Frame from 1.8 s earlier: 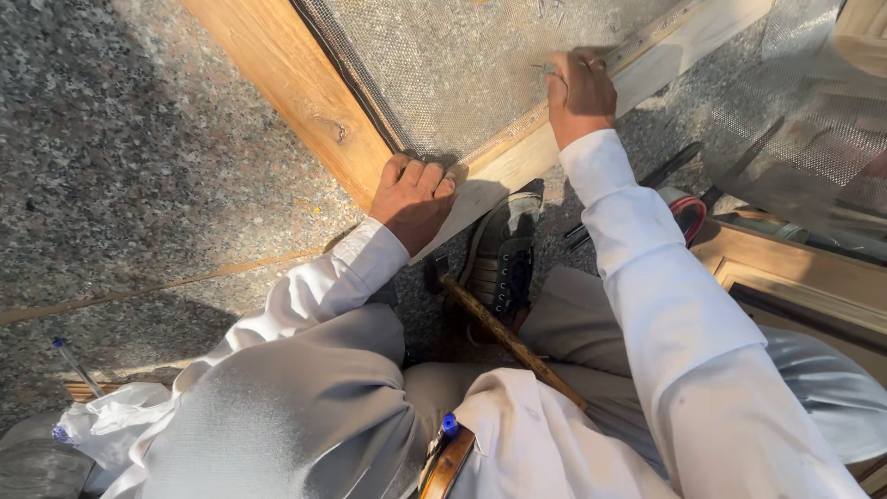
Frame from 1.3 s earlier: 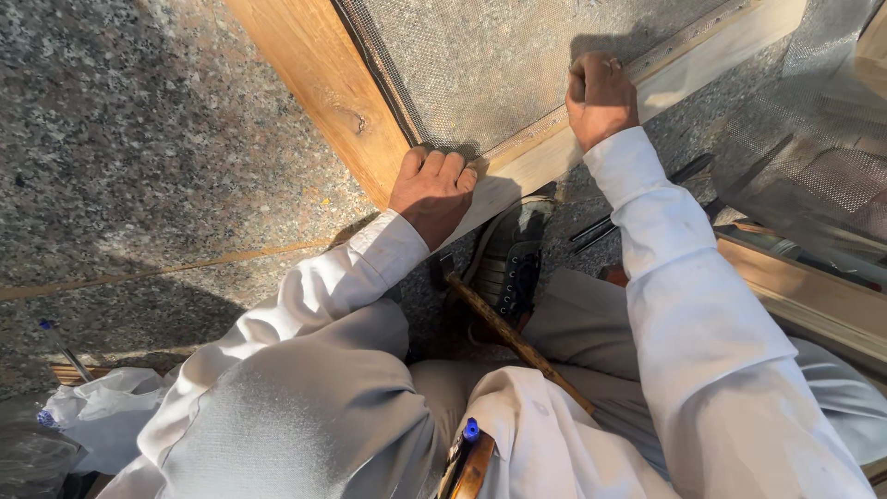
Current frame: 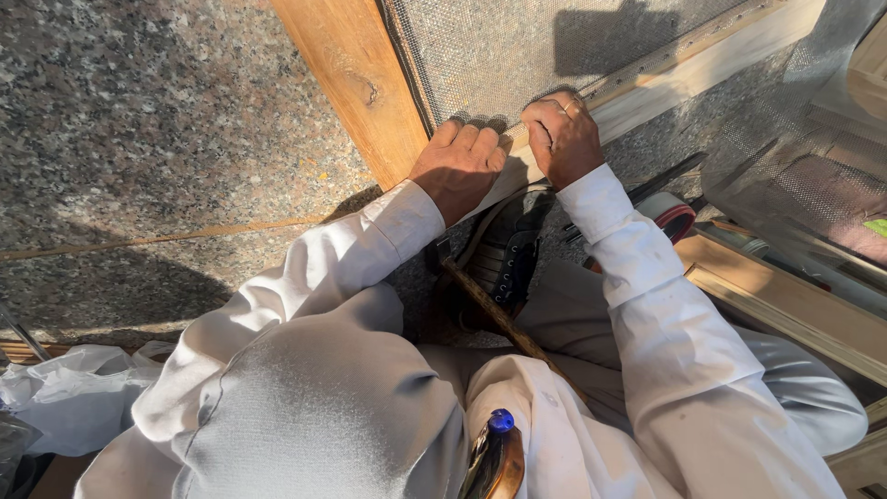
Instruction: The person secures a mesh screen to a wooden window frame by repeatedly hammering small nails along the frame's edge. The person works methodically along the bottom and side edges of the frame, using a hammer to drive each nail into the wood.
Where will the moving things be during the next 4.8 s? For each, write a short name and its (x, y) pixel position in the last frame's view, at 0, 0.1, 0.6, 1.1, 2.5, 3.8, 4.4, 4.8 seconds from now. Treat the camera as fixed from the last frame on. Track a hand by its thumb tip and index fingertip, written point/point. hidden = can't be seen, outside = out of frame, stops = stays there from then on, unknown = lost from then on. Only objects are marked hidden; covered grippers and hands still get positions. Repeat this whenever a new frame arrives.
wooden-handled hammer: (496, 313) (496, 313) (496, 313) (654, 202) (586, 160) (557, 274) stops
small metal nail: hidden hidden hidden hidden hidden (673, 84) (518, 130) (511, 136)
left hand: (494, 156)/(491, 151) (490, 160)/(490, 153) (495, 160)/(496, 149) (511, 156)/(503, 153) (516, 164)/(508, 159) (483, 176)/(492, 160) stops
right hand: (533, 124)/(529, 116) (532, 131)/(528, 121) (535, 266)/(541, 234) (683, 314)/(697, 243) (665, 258)/(655, 200) (677, 77)/(673, 81) (536, 133)/(536, 124) (519, 130)/(527, 126)

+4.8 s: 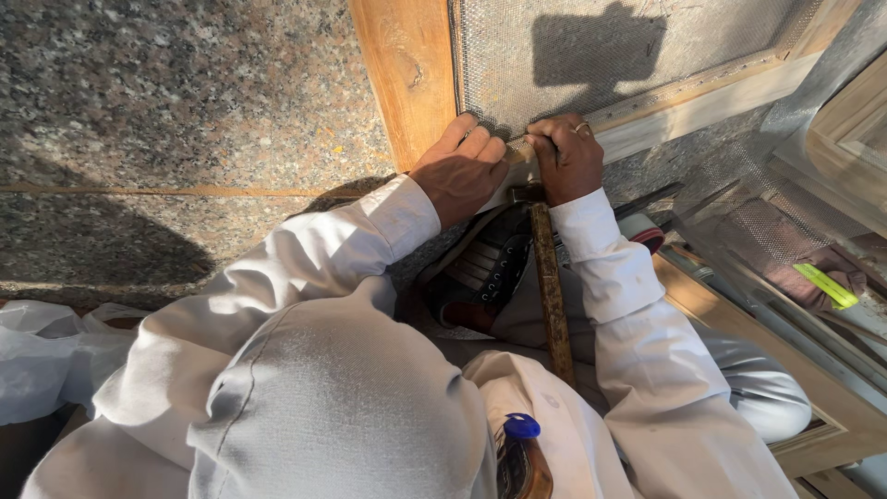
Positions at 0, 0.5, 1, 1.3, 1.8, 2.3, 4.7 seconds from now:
wooden-handled hammer: (547, 277) (547, 277) (547, 277) (554, 287) (601, 212) (668, 171) hidden
left hand: (493, 171)/(492, 163) (494, 172)/(488, 165) (492, 170)/(489, 165) (491, 174)/(488, 162) (492, 178)/(490, 166) (490, 180)/(488, 166) (449, 91)/(471, 82)
right hand: (526, 134)/(534, 131) (527, 135)/(534, 133) (551, 168)/(557, 137) (553, 328)/(547, 301) (651, 318)/(656, 262) (685, 313)/(704, 251) (518, 75)/(516, 58)

